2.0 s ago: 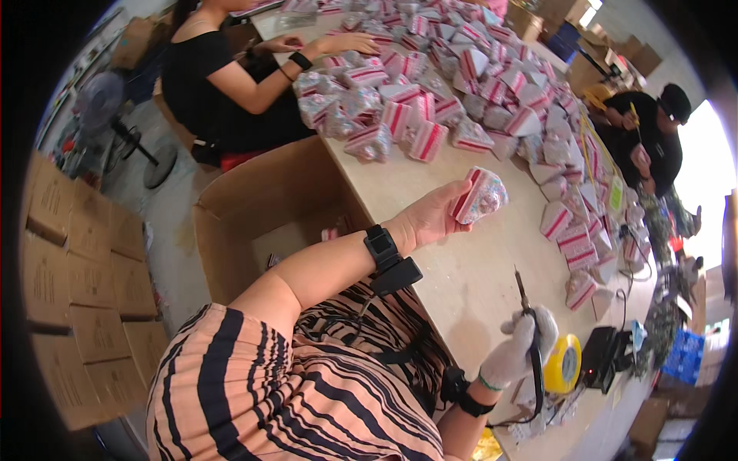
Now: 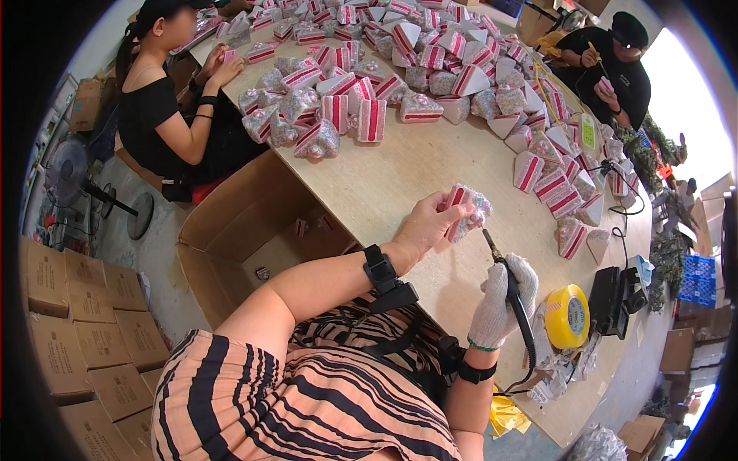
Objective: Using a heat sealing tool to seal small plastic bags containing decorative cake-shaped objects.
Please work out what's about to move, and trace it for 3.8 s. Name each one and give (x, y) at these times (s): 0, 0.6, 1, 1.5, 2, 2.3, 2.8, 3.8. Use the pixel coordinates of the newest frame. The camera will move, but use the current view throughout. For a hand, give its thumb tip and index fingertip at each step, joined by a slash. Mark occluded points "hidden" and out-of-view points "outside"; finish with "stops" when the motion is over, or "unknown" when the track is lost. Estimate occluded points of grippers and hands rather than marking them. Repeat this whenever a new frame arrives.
black corded heat sealing tool: (507, 277) (508, 278) (516, 283) (532, 293) (527, 283) (526, 280) (538, 268) (528, 292)
pink-striped glittery cake slice: (467, 211) (467, 214) (466, 212) (243, 171) hidden hidden hidden hidden
pink-striped glittery cake slice: (453, 108) (453, 108) (453, 108) (453, 108) hidden hidden hidden (464, 175)
left hand: (469, 206)/(465, 204) (469, 213)/(466, 208) (467, 208)/(464, 206) (245, 169)/(241, 159) (449, 124)/(449, 110) (443, 108)/(440, 96) (471, 118)/(474, 105) (432, 158)/(460, 171)
right hand: (495, 270)/(508, 263) (500, 268)/(510, 260) (510, 277)/(523, 269) (531, 284)/(539, 278) (525, 273)/(533, 267) (525, 273)/(532, 267) (538, 285)/(546, 287) (529, 291)/(536, 284)

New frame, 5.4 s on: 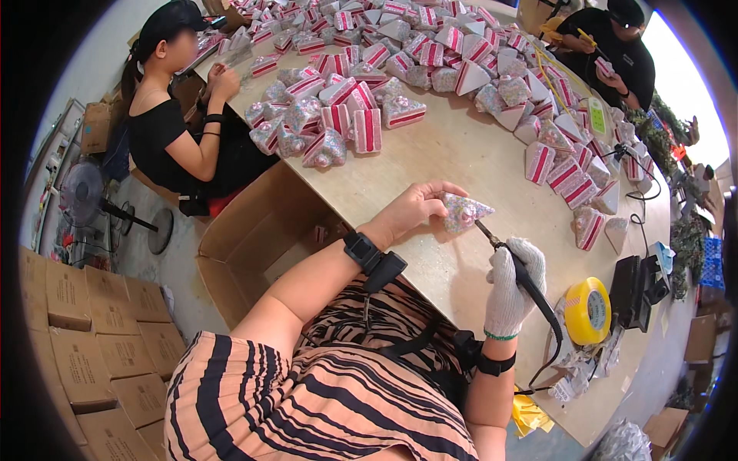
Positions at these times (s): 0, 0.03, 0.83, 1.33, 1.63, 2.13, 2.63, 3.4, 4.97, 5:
black corded heat sealing tool: (514, 263) (514, 263) (513, 263) (513, 262) (513, 262) (516, 264) (557, 290) (557, 282) (531, 268) (531, 268)
pink-striped glittery cake slice: (464, 213) (463, 213) (462, 213) (462, 212) (464, 214) (449, 212) hidden hidden hidden hidden
pink-striped glittery cake slice: (556, 139) (556, 139) (556, 139) (556, 139) (556, 139) (556, 139) (556, 139) (503, 181) (491, 216) (492, 215)
left hand: (444, 214)/(465, 198) (444, 214)/(465, 199) (444, 215)/(466, 199) (445, 215)/(467, 200) (446, 216)/(468, 201) (429, 212)/(451, 196) (464, 184)/(477, 151) (502, 184)/(508, 158) (493, 226)/(493, 195) (494, 227)/(493, 195)
right hand: (498, 256)/(509, 247) (498, 255)/(509, 247) (499, 254)/(509, 248) (499, 254)/(509, 248) (498, 254)/(509, 247) (506, 260)/(516, 253) (557, 285)/(561, 276) (558, 281)/(564, 274) (519, 260)/(529, 255) (519, 260)/(529, 255)

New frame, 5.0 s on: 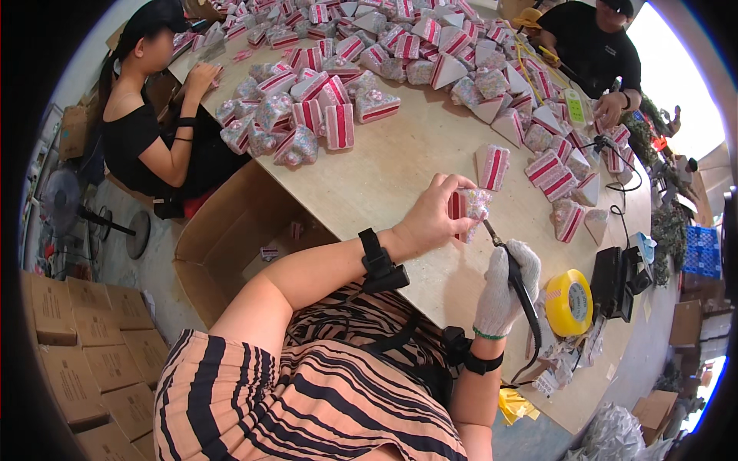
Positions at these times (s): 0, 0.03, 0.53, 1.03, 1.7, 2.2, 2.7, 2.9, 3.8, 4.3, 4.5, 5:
black corded heat sealing tool: (510, 263) (510, 263) (537, 282) (547, 290) (518, 260) (517, 262) (517, 261) (517, 261) (519, 259) (528, 264) (517, 260) (551, 284)
pink-striped glittery cake slice: (468, 211) (469, 211) (322, 197) hidden hidden hidden hidden hidden hidden hidden hidden hidden
pink-striped glittery cake slice: (492, 167) (492, 167) (492, 167) (491, 174) (471, 213) (470, 215) (470, 214) (470, 214) (472, 218) (462, 213) (459, 212) (309, 216)
left hand: (471, 221)/(469, 189) (471, 222)/(470, 189) (328, 202)/(340, 170) (514, 175)/(511, 148) (473, 206)/(478, 189) (474, 209)/(478, 192) (472, 210)/(477, 192) (472, 209)/(477, 191) (477, 215)/(482, 199) (466, 205)/(473, 193) (463, 204)/(470, 192) (324, 215)/(339, 201)
right hand: (497, 255)/(508, 250) (497, 255)/(508, 249) (535, 276)/(541, 268) (546, 285)/(552, 278) (508, 254)/(519, 250) (504, 255)/(515, 250) (504, 255)/(515, 249) (505, 255)/(515, 251) (508, 253)/(517, 248) (521, 256)/(529, 251) (508, 253)/(518, 248) (545, 279)/(556, 274)

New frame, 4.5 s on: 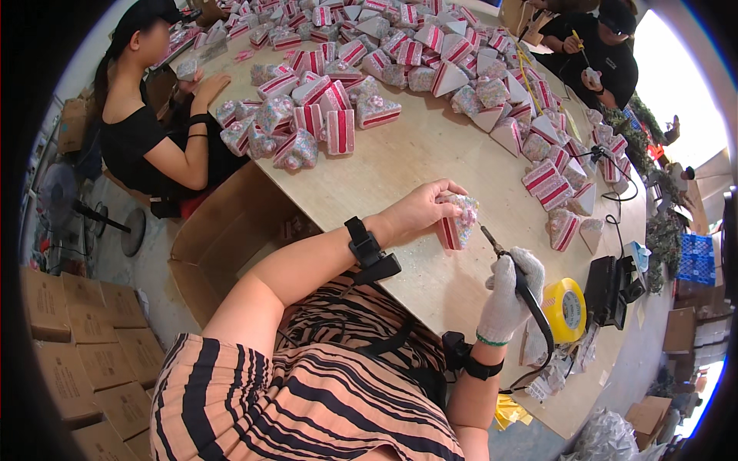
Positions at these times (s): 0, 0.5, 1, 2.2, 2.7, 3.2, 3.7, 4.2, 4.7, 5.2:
black corded heat sealing tool: (512, 269) (545, 293) (588, 352) (512, 286) (511, 285) (512, 285) (512, 281) (529, 290) (551, 310) (591, 341)
pink-striped glittery cake slice: (457, 220) (311, 221) hidden hidden hidden hidden hidden hidden hidden hidden
pink-striped glittery cake slice: (563, 229) (563, 229) (564, 232) (476, 228) (476, 230) (476, 230) (476, 230) (475, 229) (324, 225) hidden
left hand: (461, 212)/(467, 201) (323, 220)/(338, 206) (563, 228)/(582, 219) (465, 227)/(470, 212) (464, 228)/(471, 213) (464, 229)/(470, 214) (466, 230)/(471, 214) (463, 228)/(471, 214) (322, 204)/(321, 188) (555, 217)/(577, 205)
right hand: (503, 261)/(513, 257) (539, 288)/(551, 283) (592, 349)/(597, 344) (503, 278)/(513, 274) (502, 277)/(511, 274) (502, 277)/(511, 273) (500, 274)/(509, 270) (522, 281)/(531, 277) (549, 301)/(557, 297) (593, 335)/(598, 333)

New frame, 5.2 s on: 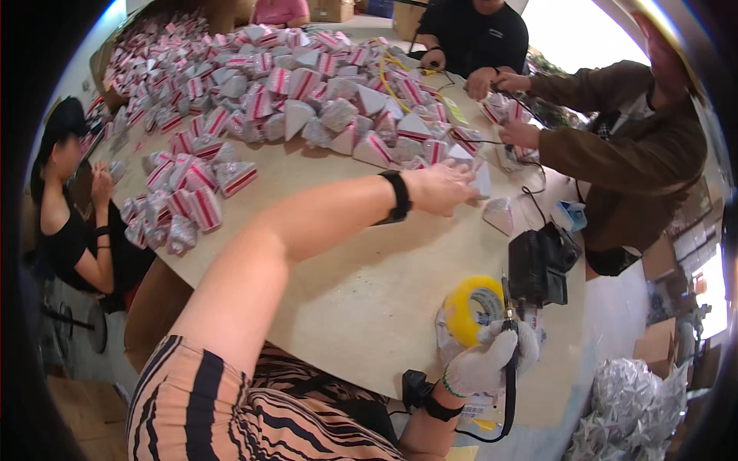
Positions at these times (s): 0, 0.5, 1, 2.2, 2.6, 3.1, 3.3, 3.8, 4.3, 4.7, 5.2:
black corded heat sealing tool: (511, 340) (505, 342) (493, 326) (383, 324) (389, 324) (415, 332) (406, 321) (428, 330) (414, 334) (416, 329) (363, 310)
pink-striped glittery cake slice: (499, 214) (476, 199) (414, 185) (342, 265) (341, 263) (243, 269) (197, 216) (206, 200) (219, 223) stops
pink-striped glittery cake slice: (411, 177) (411, 177) (411, 177) (411, 177) (411, 177) (411, 177) (411, 177) (411, 177) (309, 183) (325, 185) (301, 228)
left hand: (447, 214)/(470, 192) (473, 206)/(476, 180) (400, 198)/(405, 167) (324, 239)/(353, 251) (324, 238)/(353, 250) (238, 249)/(254, 250) (202, 232)/(204, 206) (238, 213)/(232, 185) (319, 187)/(312, 156) (328, 181)/(317, 165) (274, 202)/(311, 211)
right hand: (511, 334)/(519, 329) (505, 341)/(512, 338) (490, 318)/(501, 311) (371, 322)/(382, 314) (376, 321)/(385, 314) (407, 325)/(416, 317) (401, 317)/(410, 308) (420, 324)/(431, 315) (410, 326)/(419, 318) (414, 326)/(420, 316) (358, 308)/(368, 295)

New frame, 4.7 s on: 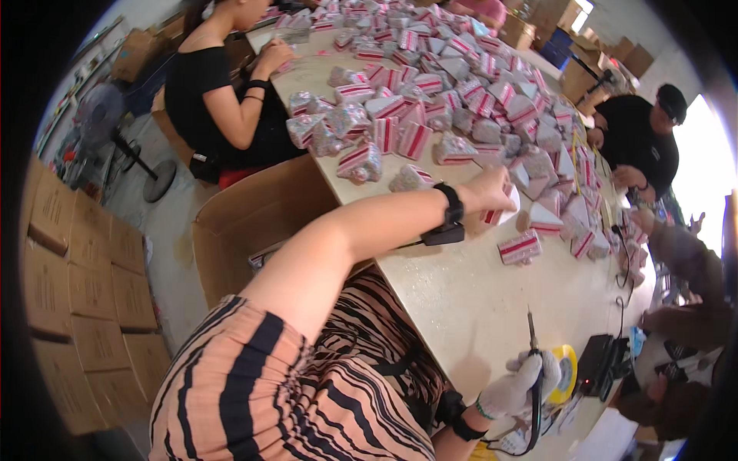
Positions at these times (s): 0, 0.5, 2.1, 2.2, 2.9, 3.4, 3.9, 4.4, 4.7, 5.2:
black corded heat sealing tool: (536, 363) (523, 331) (509, 323) (508, 322) (508, 322) (530, 343) (542, 346) (540, 337) (525, 326) (523, 326)
pink-striped glittery cake slice: (498, 205) (477, 232) (470, 254) (470, 253) (470, 258) (425, 229) hidden hidden hidden hidden
pink-striped glittery cake slice: (519, 248) (519, 248) (519, 248) (519, 248) (519, 248) (519, 248) (519, 248) (509, 260) (494, 267) (493, 269)
left hand: (512, 208)/(506, 187) (478, 200)/(499, 226) (479, 228)/(499, 245) (478, 227)/(497, 244) (478, 230)/(492, 250) (440, 206)/(458, 228) (456, 233)/(472, 200) (508, 271)/(518, 243) (488, 280)/(501, 248) (487, 284)/(502, 251)
right hand: (538, 360)/(544, 355) (520, 328)/(533, 323) (498, 317)/(511, 315) (498, 318)/(510, 315) (499, 318)/(511, 315) (529, 337)/(537, 333) (541, 340)/(548, 336) (538, 333)/(550, 329) (518, 320)/(528, 318) (516, 319)/(525, 318)

